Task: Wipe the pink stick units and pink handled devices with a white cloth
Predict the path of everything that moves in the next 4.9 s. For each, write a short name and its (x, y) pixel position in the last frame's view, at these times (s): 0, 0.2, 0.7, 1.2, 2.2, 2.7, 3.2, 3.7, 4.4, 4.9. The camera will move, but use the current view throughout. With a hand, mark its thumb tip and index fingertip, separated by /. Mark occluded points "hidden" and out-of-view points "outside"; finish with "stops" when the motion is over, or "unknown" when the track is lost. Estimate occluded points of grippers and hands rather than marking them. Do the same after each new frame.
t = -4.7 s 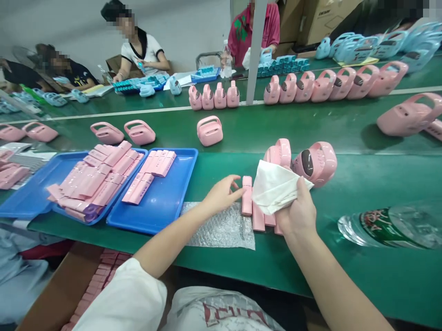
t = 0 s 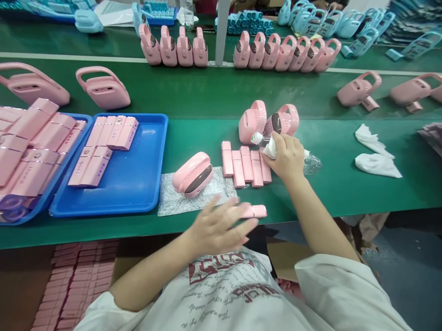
white cloth: (271, 147) (284, 147) (402, 156) (332, 156) (198, 154) (223, 153) (217, 141) (202, 112) (267, 107) (275, 119)
pink stick unit: (253, 211) (253, 210) (253, 195) (243, 198) stops
pink handled device: (193, 176) (193, 176) (193, 176) (195, 175) (186, 167) (193, 166) (207, 138) (202, 76) (218, 106) (229, 116)
clear plastic bottle with green label: (289, 152) (294, 150) (372, 155) (362, 163) stops
left hand: (238, 227)/(249, 212) (244, 217)/(257, 208) (248, 203)/(261, 192) (194, 184)/(186, 155) (184, 157)/(189, 151) (164, 147)/(189, 142) unknown
right hand: (264, 151)/(272, 133) (273, 149)/(288, 132) (381, 157)/(400, 148) unknown

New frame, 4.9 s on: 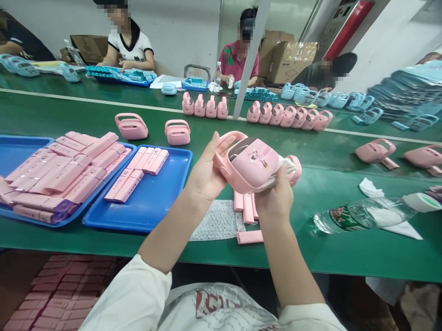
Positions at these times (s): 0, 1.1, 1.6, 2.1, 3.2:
white cloth: (283, 169) (283, 161) (284, 204) (280, 220) (230, 149)
pink handled device: (249, 163) (244, 168) (225, 153) (223, 129) (234, 136)
pink handled device: (178, 133) (178, 133) (178, 133) (178, 133) (192, 130)
left hand: (222, 132)/(240, 136) (226, 137)/(236, 147) (227, 148)/(223, 145) (223, 124)/(220, 125) (195, 133)/(195, 131)
right hand: (284, 163)/(278, 152) (296, 168)/(260, 152) (274, 197)/(275, 203) (274, 215)/(273, 203) (224, 148)/(228, 148)

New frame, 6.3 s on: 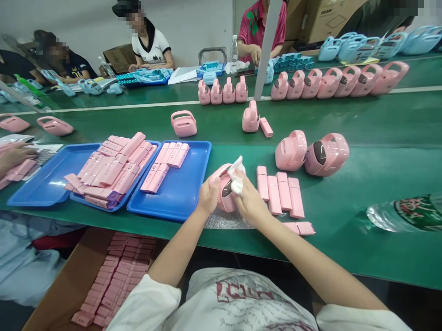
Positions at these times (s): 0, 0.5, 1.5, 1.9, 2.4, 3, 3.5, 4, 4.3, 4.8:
white cloth: (236, 177) (248, 179) (254, 189) (253, 190) (253, 191) (226, 197) (246, 187) (250, 196) (254, 185) (252, 176)
pink handled device: (224, 188) (227, 189) (219, 186) (217, 185) (217, 188) (213, 178) (209, 182) (211, 185) (225, 198) (240, 200)
left hand: (219, 177)/(226, 169) (215, 177)/(225, 172) (198, 183)/(214, 177) (200, 180)/(219, 174) (203, 184)/(225, 173) (204, 170)/(215, 168) (199, 172)/(215, 170) (205, 177)/(223, 171) (220, 196)/(231, 178) (237, 201)/(238, 198)
right hand: (227, 199)/(225, 176) (245, 173)/(233, 171) (239, 201)/(237, 181) (239, 197)/(237, 181) (243, 192)/(235, 188) (229, 222)/(214, 208) (240, 202)/(245, 176) (248, 188)/(238, 183) (250, 181)/(233, 187) (260, 185)/(243, 174)

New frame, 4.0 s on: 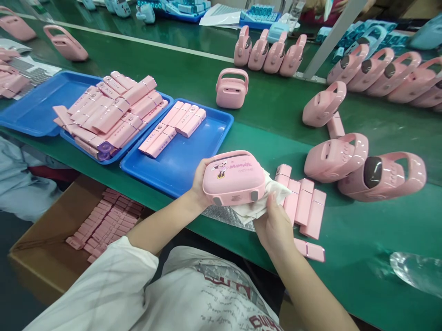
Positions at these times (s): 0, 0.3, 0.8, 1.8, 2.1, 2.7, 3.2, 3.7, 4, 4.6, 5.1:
white cloth: (266, 198) (275, 186) (283, 177) (258, 194) (255, 191) (336, 184) (354, 186) (331, 180) (328, 179) (303, 177) (271, 181)
pink stick unit: (308, 249) (308, 249) (308, 249) (308, 249) (308, 249) (289, 242) (247, 113) (236, 99) (229, 91) stops
pink handled device: (233, 178) (251, 206) (289, 227) (206, 56) (209, 61) (213, 51) stops
pink handled device: (231, 90) (231, 90) (231, 90) (231, 90) (231, 90) (231, 90) (231, 90) (231, 90) (251, 98) (242, 178) (244, 186)
left hand: (218, 157)/(242, 156) (233, 189)/(252, 169) (253, 202)/(253, 197) (201, 41)/(198, 50) (213, 49)/(205, 38) (269, 268)/(289, 243) (237, 109)/(244, 110) (235, 81)/(230, 74) (258, 84)/(254, 77) (272, 160)/(276, 160) (265, 169)/(263, 162)
right hand: (269, 189)/(254, 175) (274, 180)/(246, 179) (294, 193)/(269, 169) (256, 196)/(242, 192) (252, 194)/(247, 196) (380, 185)/(333, 180) (401, 183)/(366, 183) (369, 173)/(339, 174) (353, 172)/(332, 166) (328, 168)/(305, 168) (261, 198)/(258, 167)

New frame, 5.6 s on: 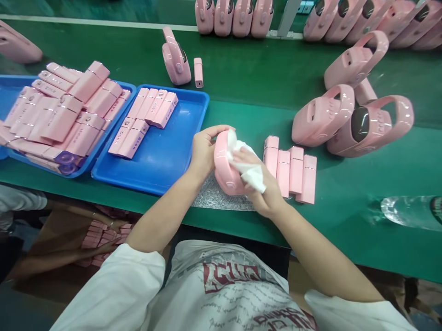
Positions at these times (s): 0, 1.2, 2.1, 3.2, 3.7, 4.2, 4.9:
white cloth: (247, 165) (261, 174) (273, 172) (262, 151) (229, 167) (262, 149) (282, 154)
pink handled device: (229, 164) (221, 184) (236, 169) (248, 158) (240, 137) (238, 141) (248, 161)
left hand: (234, 138)/(235, 133) (247, 147)/(240, 137) (226, 117)/(238, 125) (247, 154)/(247, 155) unknown
right hand: (246, 185)/(232, 157) (245, 195)/(232, 164) (261, 181)/(242, 164) (248, 185)/(255, 149) (224, 192)/(207, 178) (248, 173)/(268, 139) (282, 141)/(248, 144)

